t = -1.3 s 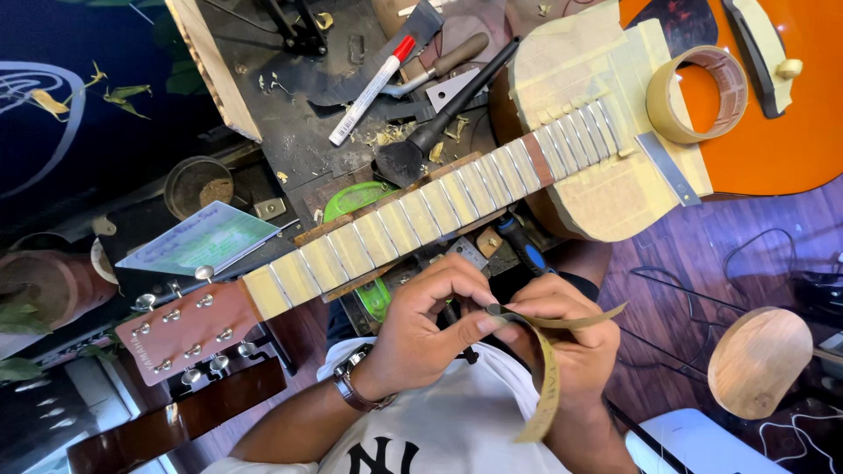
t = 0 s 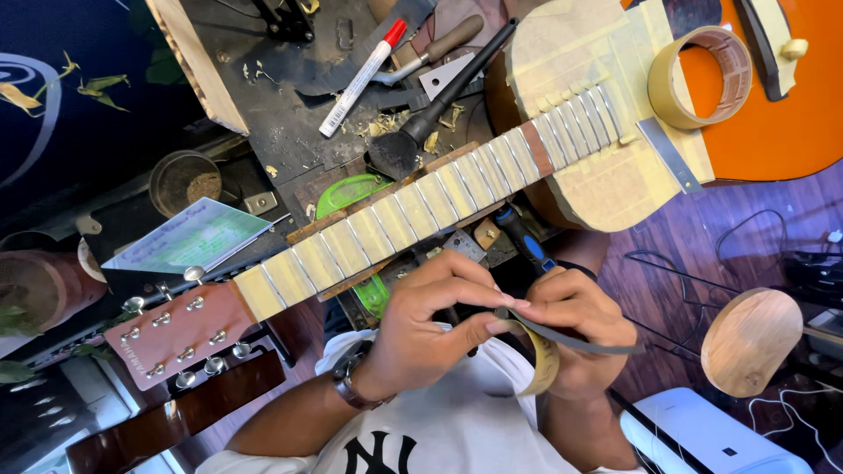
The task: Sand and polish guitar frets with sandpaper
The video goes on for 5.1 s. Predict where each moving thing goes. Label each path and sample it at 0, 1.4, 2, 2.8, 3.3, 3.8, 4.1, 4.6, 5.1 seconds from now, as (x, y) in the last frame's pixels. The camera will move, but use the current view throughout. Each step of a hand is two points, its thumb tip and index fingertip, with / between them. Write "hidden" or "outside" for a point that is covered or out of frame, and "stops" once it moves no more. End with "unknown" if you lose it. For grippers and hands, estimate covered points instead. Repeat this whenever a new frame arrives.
folded sandpaper strip with yellow printed backing: (543, 345) (504, 285) (476, 262) (430, 206) (433, 214) (483, 276) (437, 210) (426, 199) (431, 215)
left hand: (505, 321)/(507, 302) (355, 259)/(355, 244) (359, 233)/(349, 214) (387, 256)/(354, 193) (395, 254)/(355, 196) (406, 254)/(357, 196) (396, 251)/(353, 198) (385, 245)/(353, 195) (391, 249)/(354, 198)
right hand: (523, 322)/(521, 307) (478, 242)/(489, 230) (459, 223)/(471, 213) (438, 175)/(436, 161) (438, 186)/(435, 170) (465, 238)/(479, 224) (413, 193)/(442, 166) (444, 174)/(431, 163) (420, 194)/(441, 162)

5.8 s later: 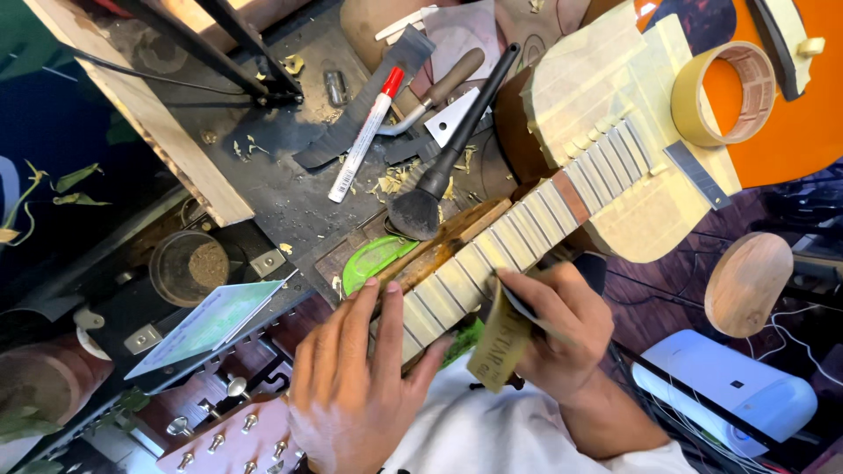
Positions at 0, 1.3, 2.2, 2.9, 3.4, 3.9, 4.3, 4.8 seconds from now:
folded sandpaper strip with yellow printed backing: (506, 324) (471, 291) (478, 302) (526, 340) (505, 331) (522, 339) (516, 336) (466, 290)
right hand: (500, 295)/(504, 270) (473, 256)/(475, 231) (476, 274)/(483, 245) (499, 297)/(511, 283) (487, 292)/(500, 275) (497, 299)/(504, 287) (496, 300)/(505, 283) (453, 267)/(468, 234)

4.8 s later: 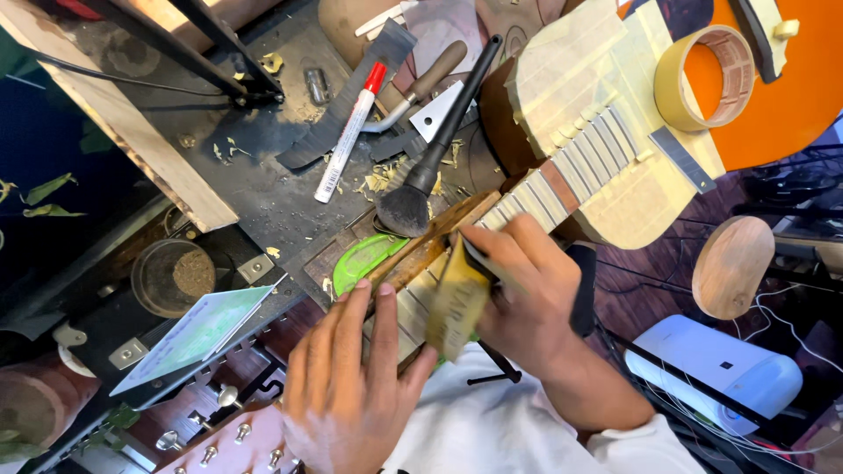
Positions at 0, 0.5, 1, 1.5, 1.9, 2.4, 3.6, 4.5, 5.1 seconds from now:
folded sandpaper strip with yellow printed backing: (461, 286) (470, 294) (541, 338) (477, 286) (489, 309) (566, 343) (477, 291) (513, 318) (494, 308)
left hand: (442, 345)/(385, 286) (444, 345)/(386, 290) (448, 332)/(387, 289) (446, 338)/(390, 287) (446, 335)/(392, 290) (447, 331)/(389, 288) (446, 338)/(392, 287) (448, 326)/(390, 287) (448, 331)/(388, 287)
right hand: (447, 263)/(461, 229) (475, 261)/(472, 239) (504, 294)/(511, 279) (462, 247)/(463, 233) (476, 266)/(477, 252) (526, 293)/(538, 277) (466, 248)/(469, 236) (501, 280)/(510, 267) (497, 272)/(491, 255)

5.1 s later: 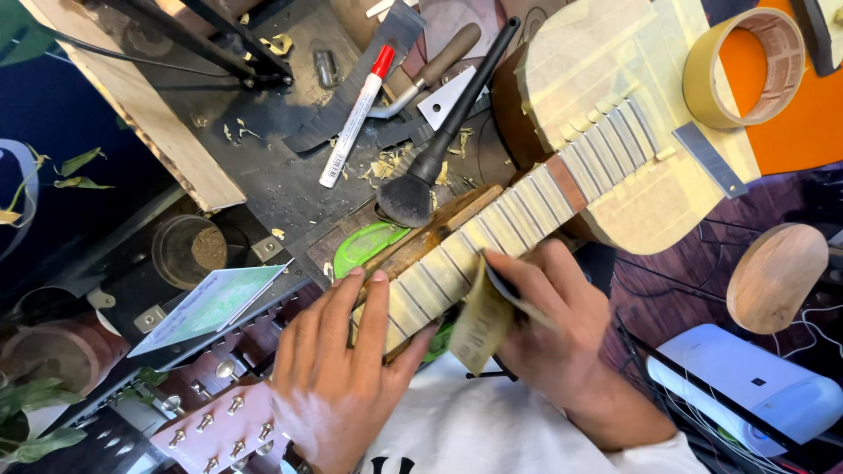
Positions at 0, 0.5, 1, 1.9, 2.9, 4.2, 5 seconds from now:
folded sandpaper strip with yellow printed backing: (487, 308) (505, 327) (485, 308) (437, 267) (518, 333) (593, 403) (600, 447)
left hand: (437, 328)/(380, 280) (441, 325)/(384, 278) (441, 329)/(385, 278) (432, 329)/(384, 279) (439, 320)/(382, 277) (421, 303)/(385, 282) (421, 302)/(380, 281)
right hand: (494, 271)/(489, 253) (510, 301)/(506, 271) (487, 277)/(489, 249) (458, 241)/(448, 212) (498, 291)/(509, 270) (562, 360)/(569, 353) (561, 411)/(569, 404)

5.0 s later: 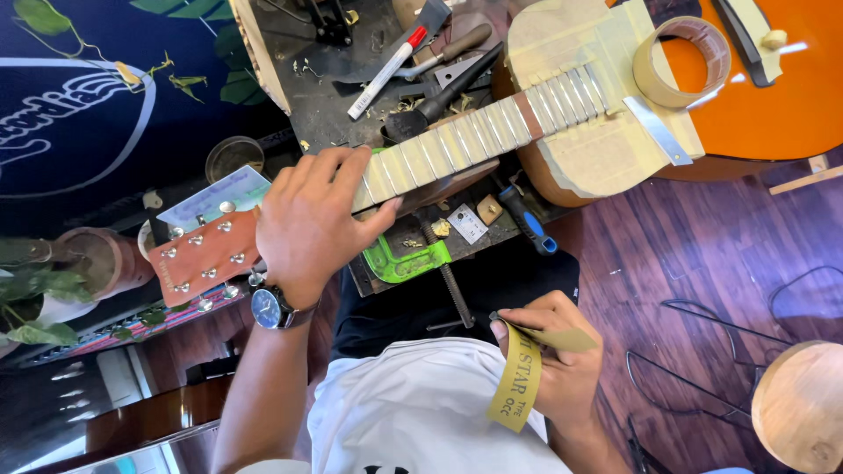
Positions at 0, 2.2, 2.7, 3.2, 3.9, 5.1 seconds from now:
folded sandpaper strip with yellow printed backing: (523, 365) (441, 339) (446, 333) (490, 334) (505, 351) (503, 337)
right hand: (494, 325)/(501, 315) (420, 303)/(428, 293) (426, 303)/(435, 292) (453, 303)/(459, 292) (464, 334)/(474, 300) (460, 323)/(466, 297)

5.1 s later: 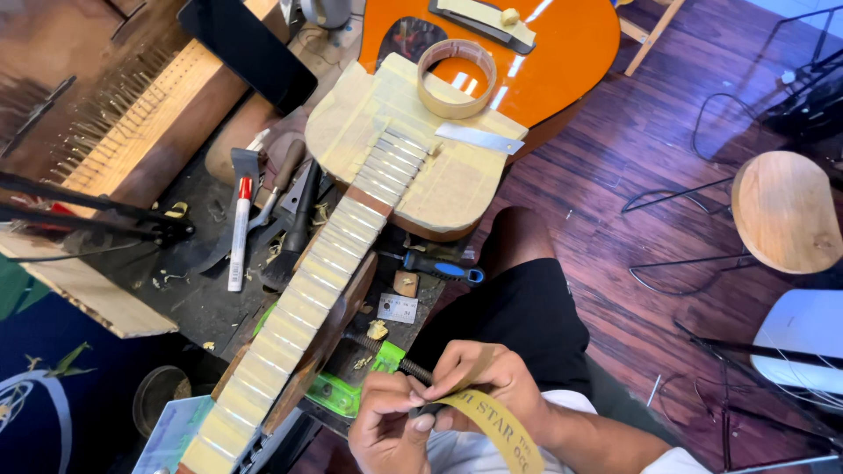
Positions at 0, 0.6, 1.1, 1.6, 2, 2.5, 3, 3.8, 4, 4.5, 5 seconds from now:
folded sandpaper strip with yellow printed backing: (481, 406) (493, 390) (570, 383) (540, 335) (551, 372) (451, 443) (411, 371) (348, 347) (300, 321) (291, 330) (298, 325)
left hand: (427, 415)/(420, 407) (447, 376)/(444, 360) (518, 363)/(523, 362) (490, 374)/(501, 351) (501, 379)/(494, 353) (396, 414)/(400, 425) (260, 385)/(243, 380) (262, 362)/(242, 352) (250, 368)/(247, 351) (261, 372)/(246, 344) (252, 374)/(242, 342)
right hand: (434, 425)/(425, 394) (502, 368)/(492, 366) (523, 379)/(528, 353) (529, 355)/(520, 355) (506, 374)/(504, 361) (454, 434)/(441, 403) (375, 355)/(377, 324) (339, 323)/(340, 297) (309, 294)/(298, 278) (303, 295)/(298, 278) (303, 301)/(301, 280)

